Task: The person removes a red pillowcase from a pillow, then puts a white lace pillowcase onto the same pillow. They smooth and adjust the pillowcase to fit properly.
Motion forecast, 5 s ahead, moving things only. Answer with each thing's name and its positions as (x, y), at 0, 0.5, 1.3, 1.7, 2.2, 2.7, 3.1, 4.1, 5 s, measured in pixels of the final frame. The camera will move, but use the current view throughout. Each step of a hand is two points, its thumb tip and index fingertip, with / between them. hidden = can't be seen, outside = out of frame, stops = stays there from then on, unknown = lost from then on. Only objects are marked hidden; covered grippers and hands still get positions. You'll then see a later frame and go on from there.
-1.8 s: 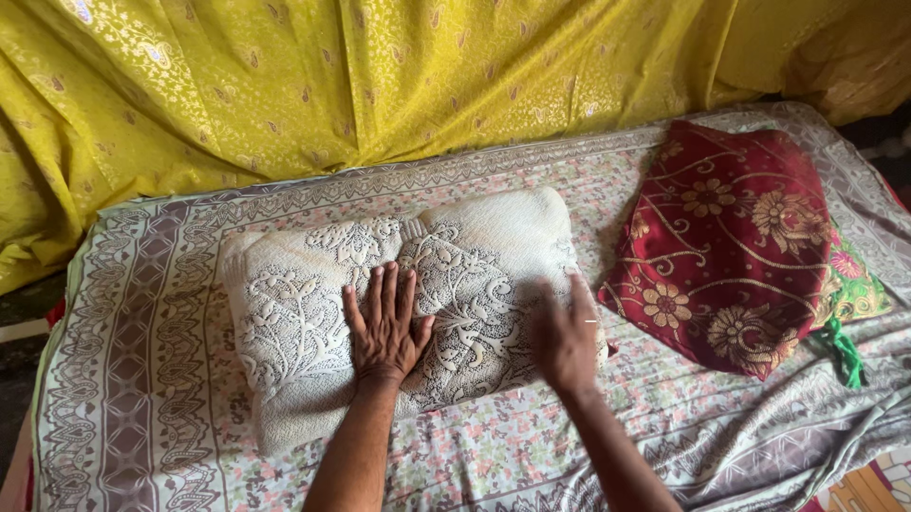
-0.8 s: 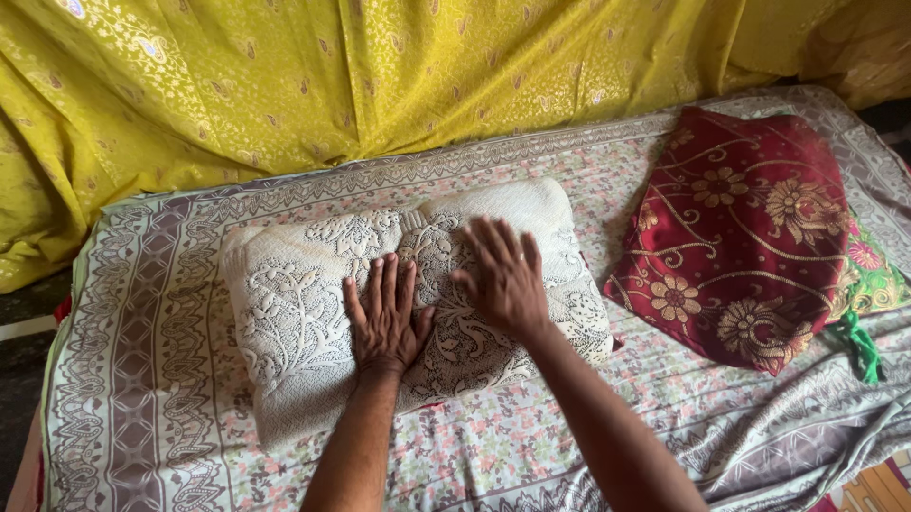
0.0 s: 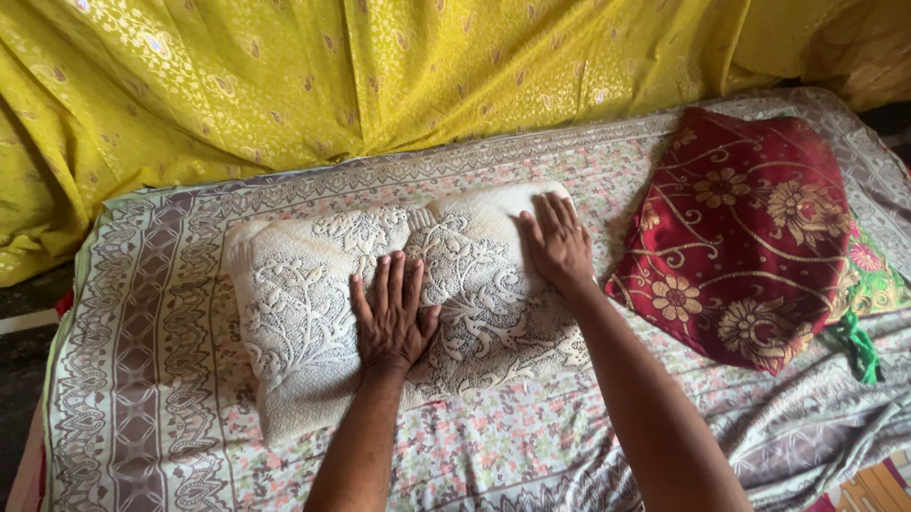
white lace pillow: (416, 306) (416, 306) (416, 306) (416, 306) (416, 306) (416, 306) (416, 306) (416, 306) (430, 326)
left hand: (436, 302)/(414, 258) (438, 305)/(416, 259) (436, 303)/(413, 257) (436, 304)/(412, 259) (442, 304)/(416, 260) (467, 325)/(463, 293) (366, 356)/(335, 307) (298, 304)/(273, 302) (305, 283)/(284, 285)
right hand: (528, 215)/(539, 198) (566, 269)/(572, 249) (587, 283)/(573, 270) (495, 320)/(511, 248) (450, 365)/(464, 247) (465, 318)/(471, 239) (451, 361)/(470, 246) (457, 366)/(481, 254) (467, 376)/(493, 273)

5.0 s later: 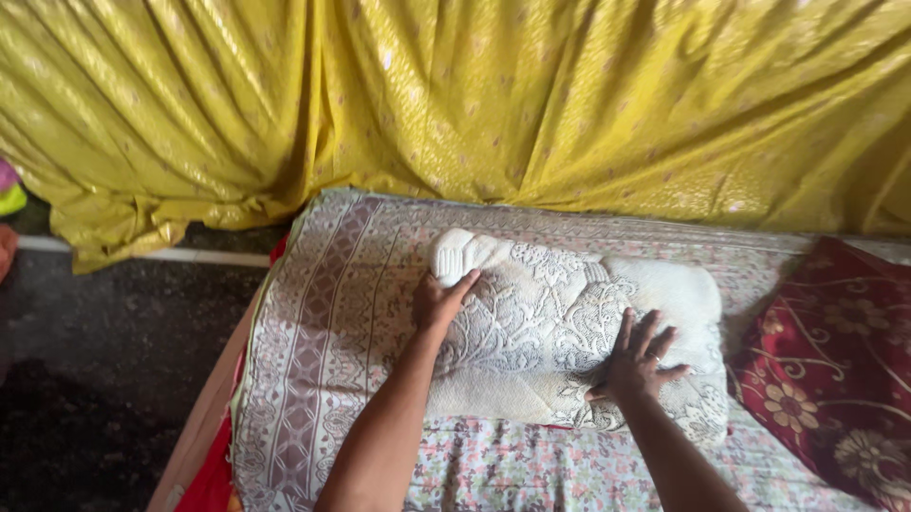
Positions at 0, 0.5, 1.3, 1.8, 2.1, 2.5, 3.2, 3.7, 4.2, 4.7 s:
white lace pillow: (575, 336) (627, 348) (676, 409) (685, 380) (683, 364) (678, 358) (678, 336) (694, 343) (696, 355) (695, 374)
left hand: (477, 273)/(454, 271) (611, 260)/(559, 211) (717, 314)/(794, 131) (578, 282)/(535, 171) (575, 235)/(557, 139) (646, 314)/(623, 122) (555, 210)/(585, 134) (643, 269)/(602, 147) (633, 282)/(601, 151) (627, 204)/(473, 111)
right hand: (582, 397)/(632, 310) (677, 393)/(735, 298) (719, 359)/(850, 203) (769, 351)/(823, 205) (769, 338)/(827, 201) (726, 311)/(780, 193) (663, 282)/(739, 139) (731, 272)/(777, 174) (772, 265)/(841, 237) (798, 232)/(828, 265)

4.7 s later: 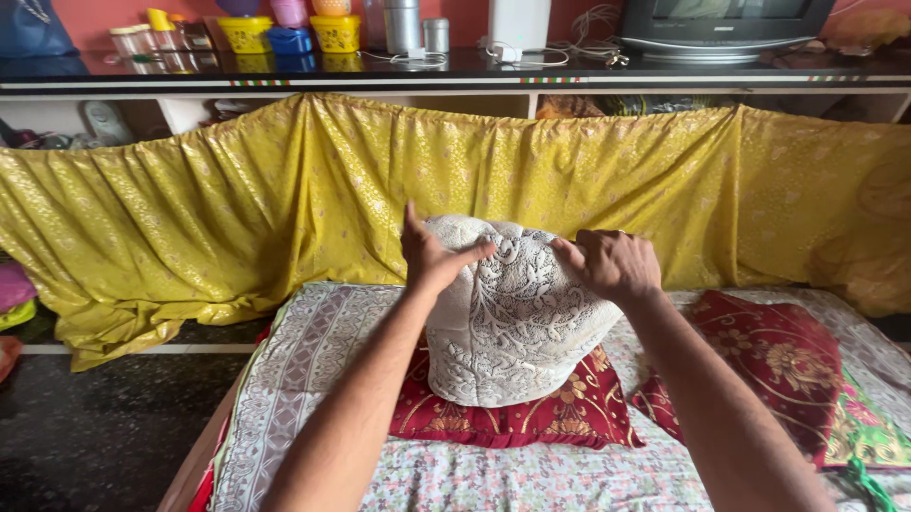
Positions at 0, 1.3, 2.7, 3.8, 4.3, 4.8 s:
left hand: (488, 244)/(406, 203) (453, 239)/(428, 237) (517, 284)/(502, 204) (502, 273)/(497, 227) (492, 289)/(485, 209) (470, 255)/(477, 234)
right hand: (555, 244)/(589, 265) (521, 251)/(558, 272) (558, 233)/(578, 258) (531, 298)/(546, 229) (523, 285)/(540, 240) (520, 278)/(543, 234)

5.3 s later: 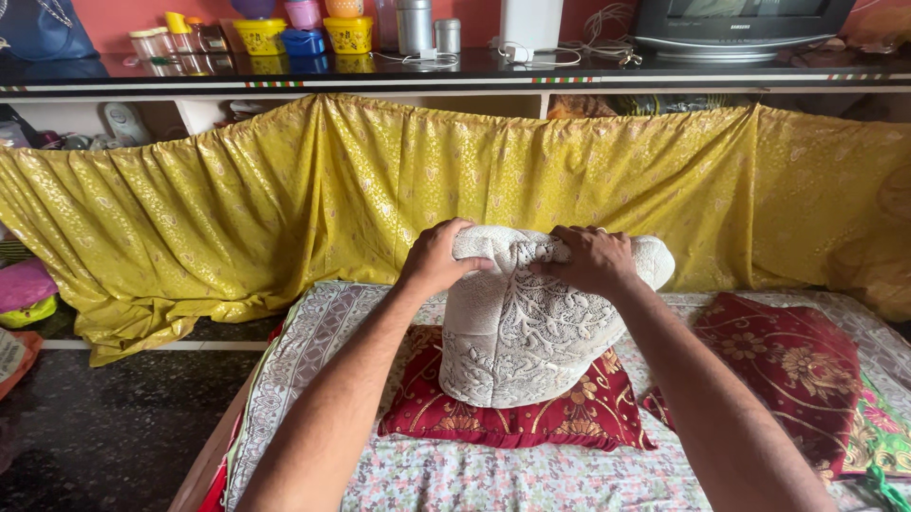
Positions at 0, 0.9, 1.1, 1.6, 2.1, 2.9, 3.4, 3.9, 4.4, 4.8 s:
white lace pillow: (532, 316) (537, 312) (534, 313) (532, 313) (531, 315) (520, 318) (512, 316) (510, 319) (506, 319) (496, 312)
left hand: (493, 267)/(471, 225) (473, 243)/(456, 217) (473, 246)/(456, 223) (473, 250)/(453, 232) (495, 256)/(487, 210) (502, 301)/(482, 223) (514, 308)/(492, 213) (517, 300)/(494, 232) (506, 300)/(480, 232) (487, 298)/(457, 233)
right hand: (528, 272)/(552, 237) (528, 272)/(556, 235) (526, 273)/(554, 235) (525, 275)/(550, 238) (517, 271)/(545, 243) (558, 291)/(569, 234) (542, 275)/(557, 244) (548, 304)/(550, 240) (538, 301)/(537, 212) (551, 276)/(597, 209)

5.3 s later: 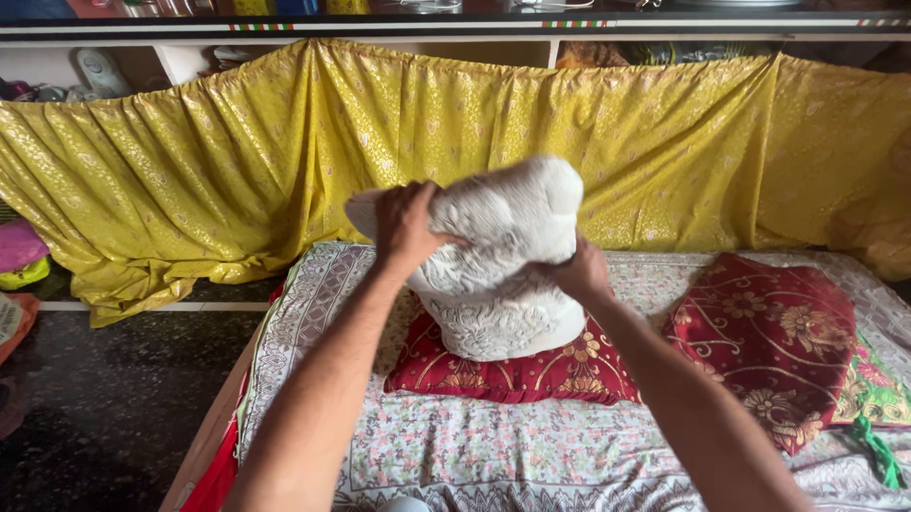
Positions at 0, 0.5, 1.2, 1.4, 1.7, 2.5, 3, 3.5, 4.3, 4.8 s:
white lace pillow: (491, 263) (506, 290) (501, 302) stops
left hand: (465, 238)/(438, 195) (418, 298)/(377, 246) (384, 295)/(372, 260) (413, 292)/(387, 257) (425, 288)/(435, 248) (450, 342)/(445, 281) (438, 311)/(450, 262) (480, 337)/(477, 276) stops
right hand: (530, 269)/(553, 235) (489, 261)/(494, 252) (500, 297)/(487, 274) (516, 281)/(494, 269) (515, 293)/(511, 249) (521, 330)/(513, 263) (526, 336)/(536, 265) (511, 324)/(518, 261) (529, 317)/(524, 280) (556, 300)/(557, 262)

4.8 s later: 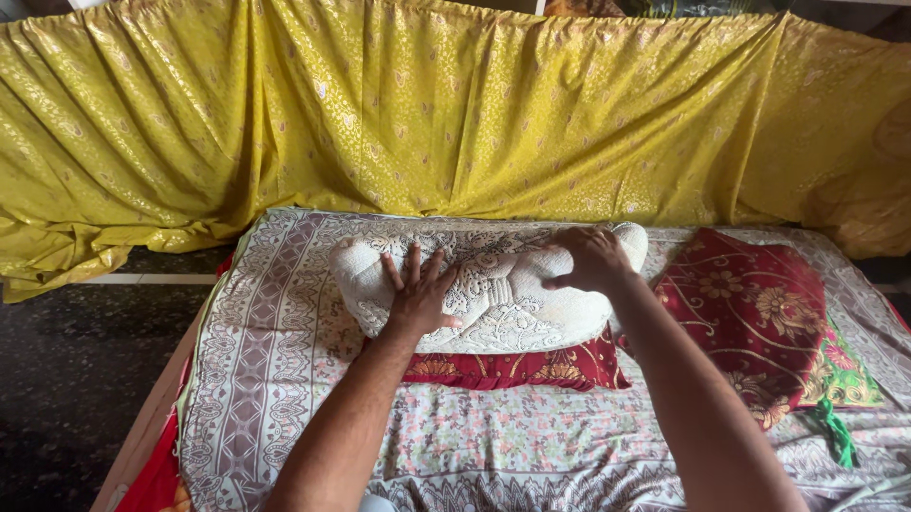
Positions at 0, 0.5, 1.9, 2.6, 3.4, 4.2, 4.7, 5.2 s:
white lace pillow: (487, 290) (489, 293) (491, 297) (490, 297) (503, 249) (491, 279) stops
left hand: (458, 331)/(456, 263) (446, 321)/(462, 260) (497, 346)/(504, 265) (491, 351)/(499, 270) (373, 236)/(392, 213) (506, 281)/(495, 246) (522, 334)/(514, 281) (521, 334)/(515, 282)
right hand: (543, 289)/(545, 246) (545, 331)/(548, 258) (570, 290)/(598, 256) (573, 316)/(615, 255) (629, 250)/(623, 234) (540, 279)/(555, 256) (548, 279)/(558, 251) (582, 280)/(599, 260)

